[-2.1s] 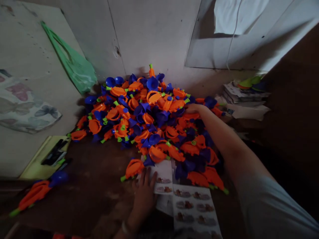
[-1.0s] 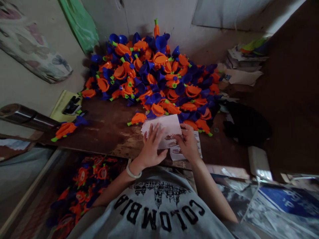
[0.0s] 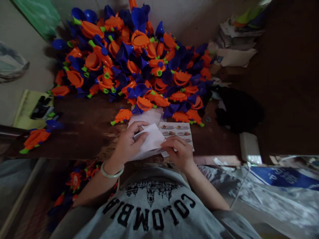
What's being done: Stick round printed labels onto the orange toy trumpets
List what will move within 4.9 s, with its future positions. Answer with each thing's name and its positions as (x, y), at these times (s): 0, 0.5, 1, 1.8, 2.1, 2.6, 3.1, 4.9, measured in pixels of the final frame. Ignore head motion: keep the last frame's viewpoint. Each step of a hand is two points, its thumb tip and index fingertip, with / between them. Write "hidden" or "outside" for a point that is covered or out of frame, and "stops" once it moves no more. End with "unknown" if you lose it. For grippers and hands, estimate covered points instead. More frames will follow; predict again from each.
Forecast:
orange toy trumpet with blue bell: (123, 116) (123, 116) (123, 116) (123, 116) (123, 116) (117, 115) (118, 113) (173, 118)
nearly empty white label sheet: (149, 141) (151, 139) (145, 136) (143, 134) (150, 126) (138, 122) stops
oval printed label: hidden (164, 141) (165, 116) (148, 131) (143, 136) (137, 139) (170, 95) (220, 104)
oval printed label: hidden (158, 152) (158, 144) (145, 146) (141, 146) (137, 126) (151, 94) (201, 99)
left hand: (147, 133)/(148, 125) (142, 120)/(141, 116) (139, 116)/(138, 112) unknown
right hand: (165, 143)/(159, 147) (175, 142)/(171, 142) (164, 140)/(168, 121) (154, 145)/(148, 146) (144, 148)/(144, 143) (141, 153)/(132, 147) (142, 134)/(162, 111) (190, 119)/(221, 107)

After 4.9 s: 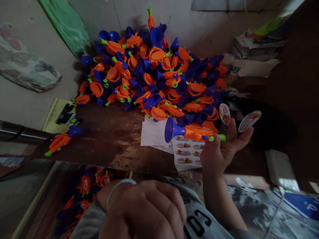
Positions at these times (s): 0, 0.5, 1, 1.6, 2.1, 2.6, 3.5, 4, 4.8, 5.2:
orange toy trumpet with blue bell: (193, 133) (191, 133) (174, 145) (169, 137) (169, 136) (169, 135) (168, 137) (168, 138) (170, 142) (170, 141)
oval printed label: (249, 121) (245, 121) (231, 117) (210, 111) (206, 111) (212, 110) (238, 103) (209, 122) (171, 147) (170, 146)
oval printed label: (225, 114) (221, 114) (202, 124) (174, 140) (173, 141) (174, 139) (172, 140) hidden hidden hidden

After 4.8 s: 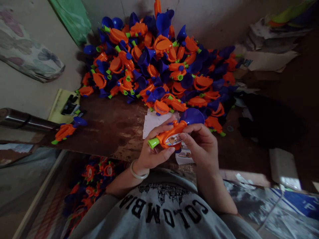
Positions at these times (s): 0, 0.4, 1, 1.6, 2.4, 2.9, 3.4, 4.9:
orange toy trumpet with blue bell: (172, 135) (173, 133) (171, 134) (115, 120) stops
sheet of printed oval labels: (185, 153) (185, 153) (185, 153) (192, 145) (193, 146) (187, 151) (185, 138) (172, 135)
oval printed label: (173, 139) (173, 139) (172, 137) (115, 119) stops
left hand: (175, 151)/(172, 129) (172, 146)/(174, 131) (168, 143)/(169, 130) (152, 140)/(154, 128) (172, 143)/(176, 135) (172, 133)/(177, 133) (175, 147)/(176, 134) (163, 136)/(169, 138)
right hand: (179, 134)/(184, 133) (178, 134)/(181, 134) (181, 127)/(196, 114) (182, 146)/(180, 138) (192, 159)/(182, 155) (201, 165)/(192, 164) (192, 147)/(194, 135) (177, 142)/(182, 126)

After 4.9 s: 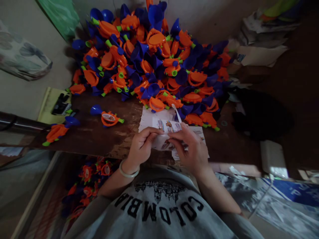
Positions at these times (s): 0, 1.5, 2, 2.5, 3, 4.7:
orange toy trumpet with blue bell: (157, 104) (155, 102) (161, 121) (169, 125) stops
sheet of printed oval labels: (166, 131) (152, 114) stops
oval printed label: (176, 113) (180, 124) (202, 101) (201, 103) (202, 104) hidden
oval printed label: (166, 143) (166, 145) (179, 133) (173, 132) (173, 132) hidden
left hand: (157, 133)/(163, 134) (159, 100)/(152, 100) (162, 123)/(162, 114) (175, 141)/(165, 119) (173, 137)/(167, 120) (172, 140)/(166, 117)
right hand: (172, 138)/(175, 122) (174, 143)/(179, 137) (184, 127)/(211, 108) (180, 128)/(208, 111) (179, 129)/(209, 112) unknown

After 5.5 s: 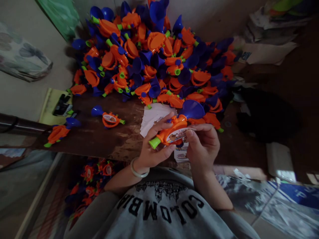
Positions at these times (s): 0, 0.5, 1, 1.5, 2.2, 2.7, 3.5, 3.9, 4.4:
orange toy trumpet with blue bell: (172, 131) (172, 131) (170, 132) (152, 122) (124, 117) stops
sheet of printed oval labels: (154, 116) (154, 116) (154, 116) (154, 116) (165, 118) (160, 117) (155, 118) (153, 120) (157, 116)
oval printed label: (177, 135) (175, 135) (173, 136) (148, 133) (125, 117) stops
oval printed label: hidden hidden hidden hidden hidden (176, 122) (162, 154) (178, 113) (170, 154)
left hand: (176, 148)/(172, 127) (171, 143)/(170, 130) (172, 146)/(171, 132) (155, 135)/(157, 124) (153, 133)/(139, 115) (161, 128)/(159, 119) (150, 120)/(150, 116) (151, 122)/(149, 116) (154, 115)/(152, 114)
right hand: (186, 130)/(191, 130) (183, 130)/(187, 131) (180, 130)/(183, 132) (173, 123)/(187, 107) (180, 120)/(185, 114) (178, 124)/(179, 117) (173, 150)/(169, 149) (169, 134)/(170, 130) (171, 157)/(169, 157)

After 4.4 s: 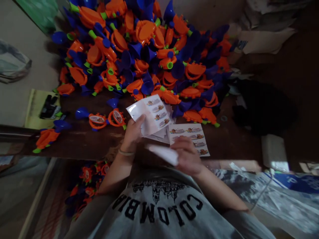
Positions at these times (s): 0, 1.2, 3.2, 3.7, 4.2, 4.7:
orange toy trumpet with blue bell: (169, 97) (159, 122) (156, 126) (156, 127) (159, 124) (152, 122)
oval printed label: (163, 154) (209, 54) (218, 85) (202, 84) (194, 83) (162, 107)
oval printed label: hidden (187, 65) (158, 132) (160, 131) (159, 129) hidden
left hand: (147, 113)/(145, 112) (162, 127)/(157, 124) (156, 136)/(146, 121) (158, 139)/(150, 124) (155, 131)/(155, 121) (163, 136)/(147, 112)
right hand: (165, 157)/(162, 158) (160, 119)/(204, 76) (171, 123)/(202, 104) (170, 122)/(200, 101) (172, 119)/(202, 95) (152, 151)/(168, 127)

